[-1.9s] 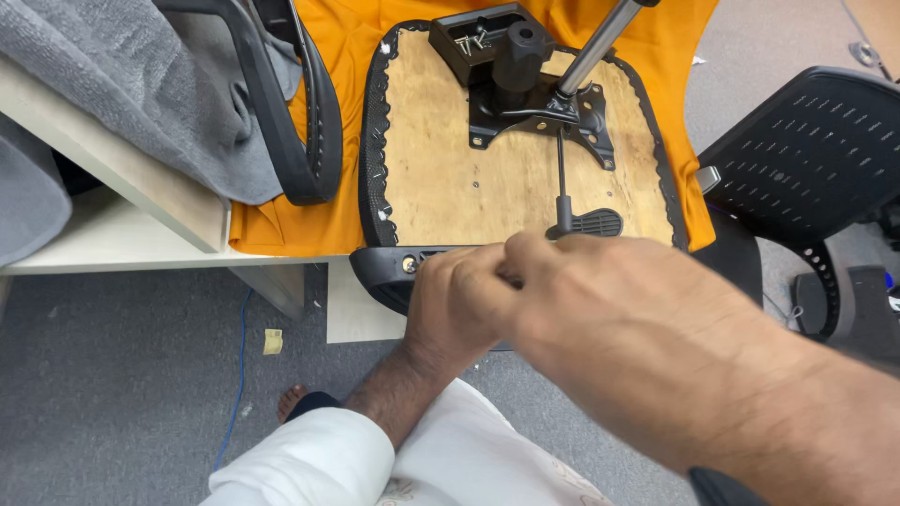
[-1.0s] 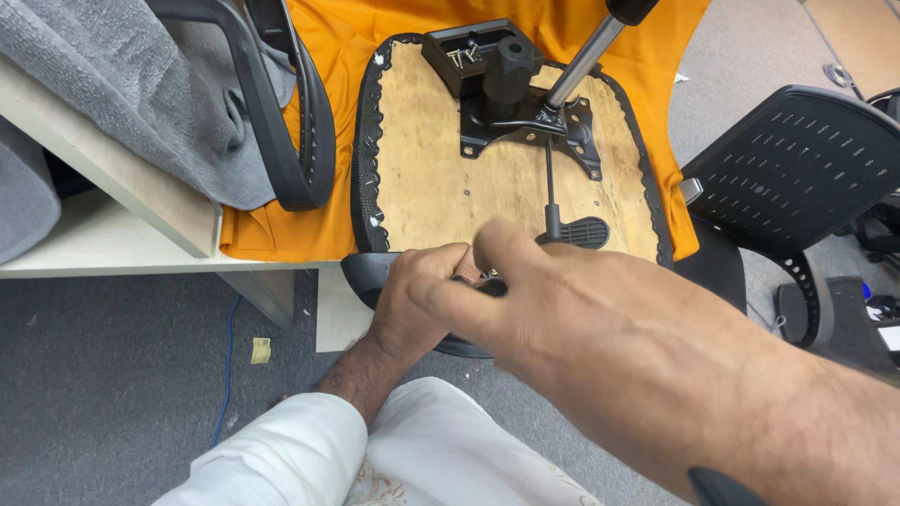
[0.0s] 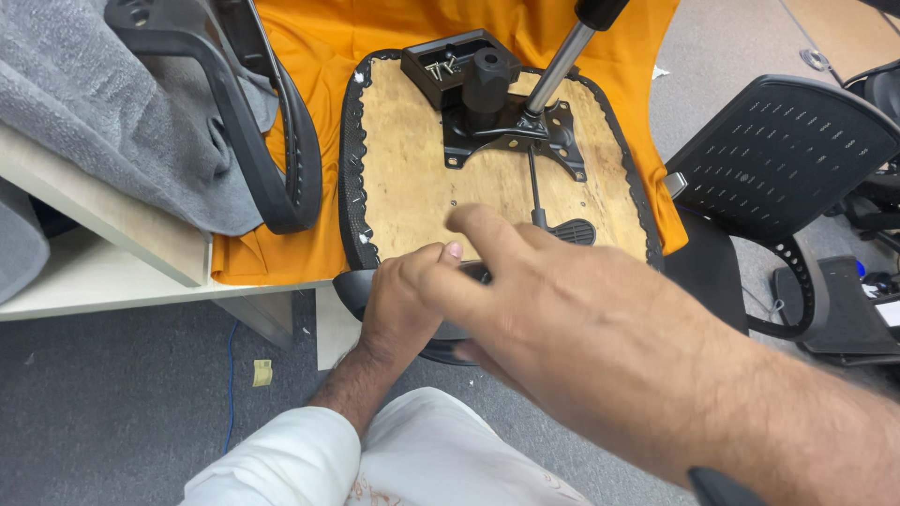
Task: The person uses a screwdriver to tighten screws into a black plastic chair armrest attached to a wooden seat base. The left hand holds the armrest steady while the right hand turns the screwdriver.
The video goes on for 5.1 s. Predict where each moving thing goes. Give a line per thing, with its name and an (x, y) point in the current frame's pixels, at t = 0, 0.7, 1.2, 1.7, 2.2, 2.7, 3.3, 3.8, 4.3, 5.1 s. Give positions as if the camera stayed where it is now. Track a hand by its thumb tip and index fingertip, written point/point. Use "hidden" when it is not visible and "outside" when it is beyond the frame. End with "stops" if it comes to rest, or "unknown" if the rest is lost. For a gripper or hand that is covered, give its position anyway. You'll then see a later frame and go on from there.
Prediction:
black-handled screwdriver: (477, 274) (481, 286) (442, 287) (463, 288) (480, 282) (454, 292) (484, 270) (476, 276) (467, 283) (480, 297)
left hand: (454, 252)/(446, 278) (447, 282)/(436, 289) (448, 281)/(442, 273) (413, 295)/(412, 282) (409, 297)/(412, 281) (411, 297)/(410, 288) (403, 297)/(398, 276) (403, 295)/(400, 281) (408, 293)/(401, 284) (400, 294)/(411, 276)
right hand: (438, 352)/(412, 261) (471, 336)/(410, 268) (505, 324)/(491, 286) (487, 321)/(501, 272) (491, 339)/(428, 295) (478, 327)/(466, 267) (500, 335)/(442, 268) (469, 333)/(419, 275) (484, 305)/(446, 251) (489, 359)/(446, 310)

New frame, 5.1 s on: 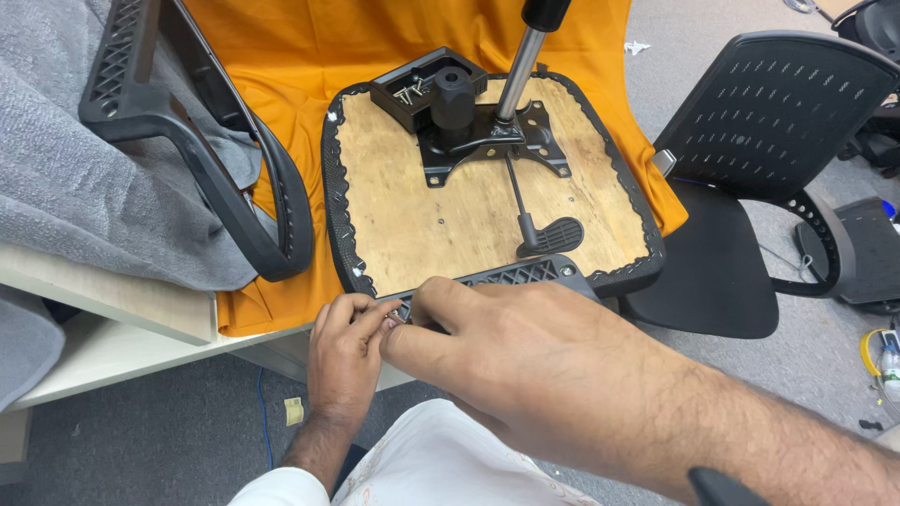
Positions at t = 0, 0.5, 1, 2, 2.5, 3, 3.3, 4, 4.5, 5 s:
black-handled screwdriver: (427, 326) (445, 341) (461, 311) (534, 285) (513, 298) (479, 307) (444, 315) hidden hidden (435, 326)
right hand: (445, 385)/(395, 345) (440, 367)/(398, 312) (430, 339)/(443, 289) (538, 297)/(528, 272) (537, 321)/(523, 301) (519, 342)/(503, 320) (505, 357)/(466, 338) (473, 343)/(411, 320) (472, 369)/(407, 312) (459, 369)/(475, 322)

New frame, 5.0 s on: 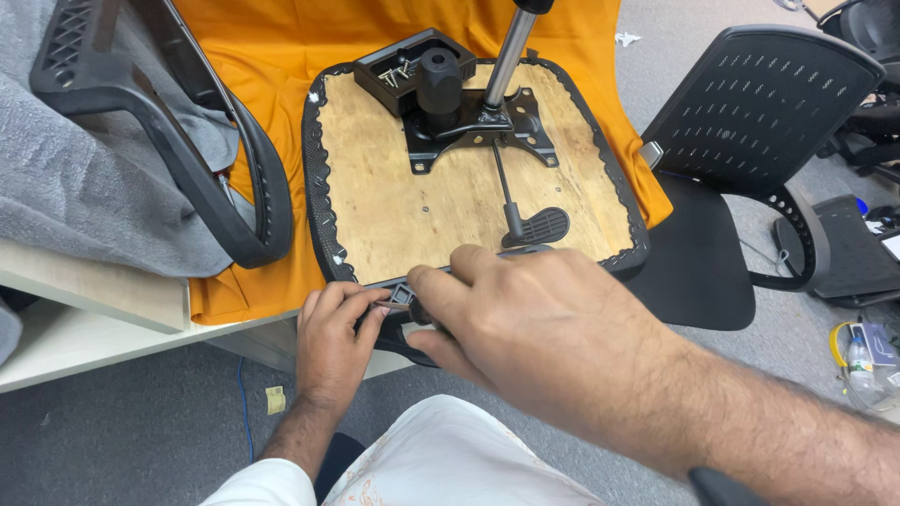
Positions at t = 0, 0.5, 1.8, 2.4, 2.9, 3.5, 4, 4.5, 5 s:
black-handled screwdriver: (422, 312) (425, 311) (424, 311) (437, 314) (408, 318) (437, 305) (394, 318) (402, 309) (390, 323)
right hand: (446, 357)/(463, 309) (436, 337)/(370, 269) (443, 343)/(472, 315) (461, 355)/(420, 298) (457, 348)/(374, 305) (434, 336)/(420, 267) (415, 364)/(394, 315) (428, 345)/(446, 298) (414, 358)/(350, 292)

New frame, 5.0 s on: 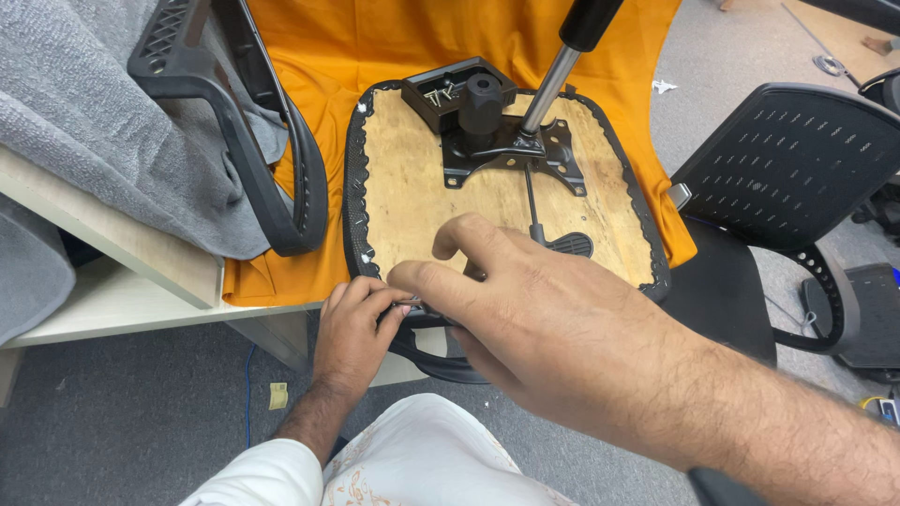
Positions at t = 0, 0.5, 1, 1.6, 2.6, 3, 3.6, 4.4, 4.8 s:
black-handled screwdriver: (432, 308) (435, 305) (439, 303) (437, 308) (480, 277) (445, 301) (442, 306) (438, 313) (437, 314)
right hand: (449, 343)/(400, 274) (437, 344)/(441, 289) (440, 338)/(454, 286) (436, 341)/(447, 300) (459, 326)/(442, 203) (442, 339)/(439, 287) (428, 334)/(428, 290) (417, 338)/(413, 291) (418, 337)/(411, 291)

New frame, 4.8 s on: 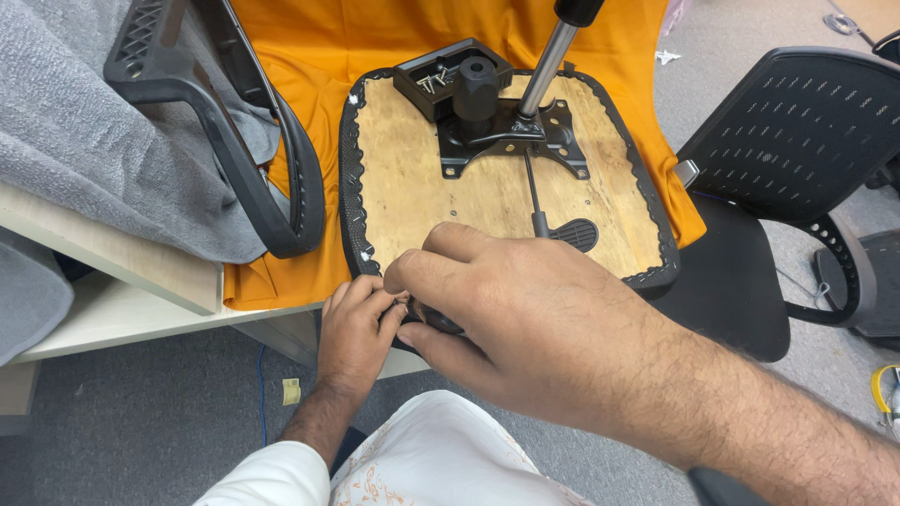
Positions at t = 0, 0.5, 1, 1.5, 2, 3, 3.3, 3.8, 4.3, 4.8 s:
black-handled screwdriver: (433, 316) (430, 322) (429, 323) (427, 325) (424, 327) stops
right hand: (415, 340)/(406, 293) (408, 344)/(404, 302) (408, 343)/(405, 306) (406, 343)/(404, 309) (405, 347)/(403, 313) (397, 348)/(396, 317) (399, 348)/(394, 315) (397, 351)/(396, 319) (394, 344)/(392, 310) (399, 348)/(401, 315)

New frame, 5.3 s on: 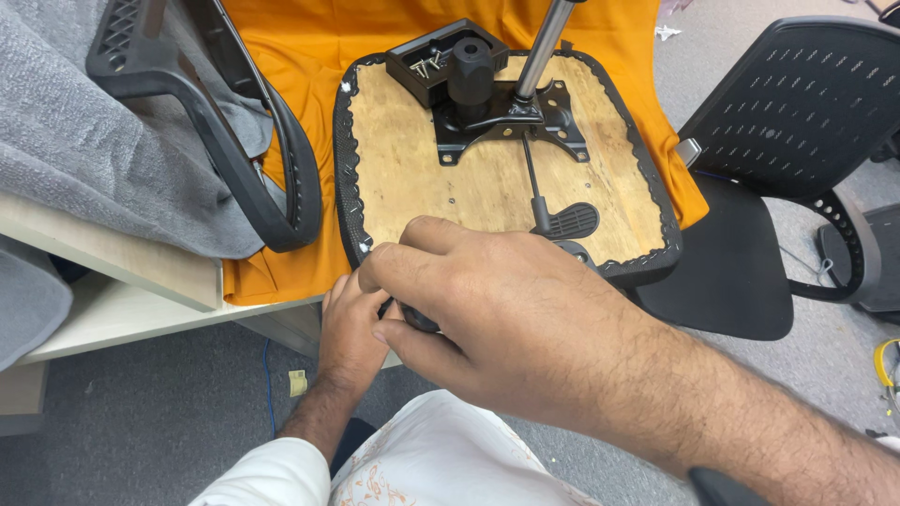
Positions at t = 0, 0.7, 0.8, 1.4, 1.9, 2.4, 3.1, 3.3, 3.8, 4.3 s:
right hand: (388, 333)/(385, 297) (382, 335)/(384, 299) (378, 331)/(379, 295) (410, 345)/(373, 298) (392, 336)/(374, 281) (395, 341)/(376, 294) (386, 340)/(371, 297) (386, 336)/(373, 297) (385, 337)/(371, 295) (392, 342)/(378, 301)

